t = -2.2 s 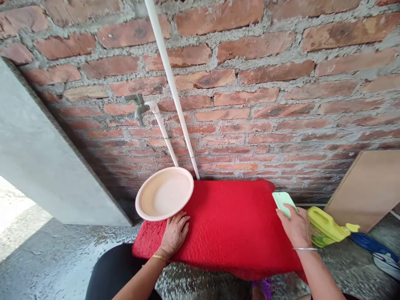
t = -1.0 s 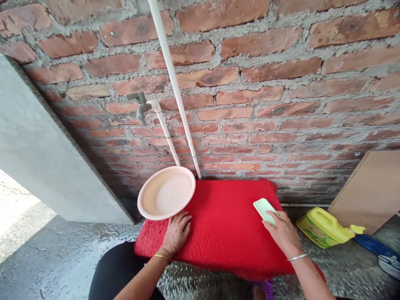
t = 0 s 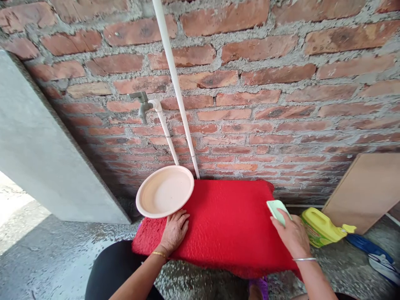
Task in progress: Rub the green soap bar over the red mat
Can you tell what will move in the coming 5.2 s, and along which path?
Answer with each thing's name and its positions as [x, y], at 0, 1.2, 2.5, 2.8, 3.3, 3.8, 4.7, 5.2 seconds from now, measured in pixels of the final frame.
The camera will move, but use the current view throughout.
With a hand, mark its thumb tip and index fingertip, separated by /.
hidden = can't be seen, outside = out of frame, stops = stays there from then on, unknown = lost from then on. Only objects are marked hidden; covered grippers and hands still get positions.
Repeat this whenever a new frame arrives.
light green soap bar: [278, 211] [262, 206] [279, 222] [274, 224] [278, 217] [280, 238] [289, 250] [265, 225]
right hand: [273, 217]/[276, 209] [262, 212]/[263, 205] [277, 229]/[278, 222] [276, 232]/[278, 225] [278, 225]/[280, 219] [287, 252]/[280, 237] [301, 264]/[289, 247] [270, 236]/[267, 226]

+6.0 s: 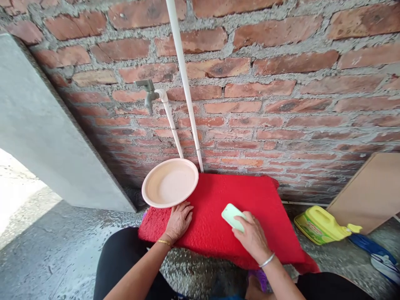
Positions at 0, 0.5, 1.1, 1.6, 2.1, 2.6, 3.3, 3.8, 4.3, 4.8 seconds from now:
light green soap bar: [234, 217] [233, 225] [250, 215] [252, 207] [242, 208] [230, 204] [252, 198] [247, 199] [239, 201] [237, 197]
right hand: [238, 228]/[235, 219] [237, 236]/[233, 227] [250, 225]/[248, 217] [249, 215]/[249, 209] [240, 217]/[240, 211] [231, 213]/[230, 206] [246, 203]/[248, 198] [244, 207]/[246, 199] [238, 208]/[240, 201] [236, 203]/[239, 196]

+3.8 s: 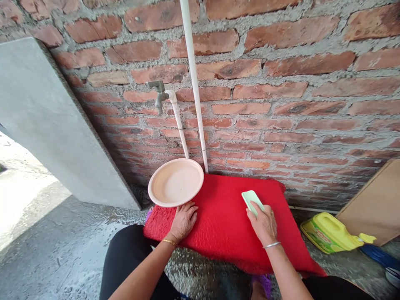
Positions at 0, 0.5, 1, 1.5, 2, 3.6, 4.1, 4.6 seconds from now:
light green soap bar: [252, 202] [244, 204] [242, 199] [247, 191] [265, 193] [254, 204] [217, 201] [221, 204]
right hand: [250, 210]/[251, 202] [244, 211]/[245, 203] [241, 206]/[244, 198] [244, 198]/[247, 193] [258, 197]/[264, 195] [252, 213]/[255, 206] [211, 213]/[216, 205] [221, 214]/[223, 208]

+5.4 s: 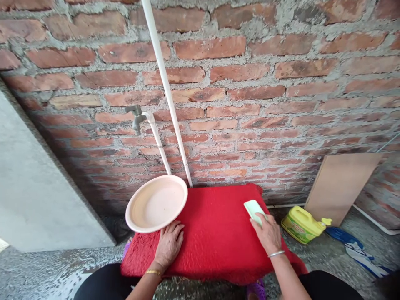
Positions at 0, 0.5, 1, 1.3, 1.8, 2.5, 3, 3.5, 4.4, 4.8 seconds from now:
light green soap bar: [254, 212] [269, 211] [279, 212] [230, 220] [239, 207] [204, 200] [201, 194] [256, 189] [199, 203] [252, 195]
right hand: [254, 219]/[256, 214] [266, 216]/[269, 213] [276, 211]/[278, 214] [230, 230]/[229, 222] [237, 215]/[239, 210] [203, 208]/[205, 202] [200, 201]/[202, 196] [251, 190]/[257, 189] [199, 211]/[200, 205] [248, 198]/[253, 196]

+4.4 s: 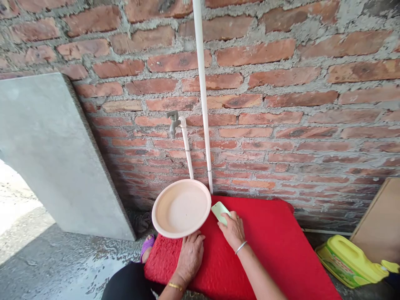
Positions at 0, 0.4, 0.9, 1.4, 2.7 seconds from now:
light green soap bar: [221, 213] [282, 213] [247, 221] [246, 229] [213, 237]
right hand: [221, 222]/[222, 215] [277, 217]/[283, 215] [247, 232]/[246, 225] [249, 241]/[247, 234] [217, 251]/[215, 242]

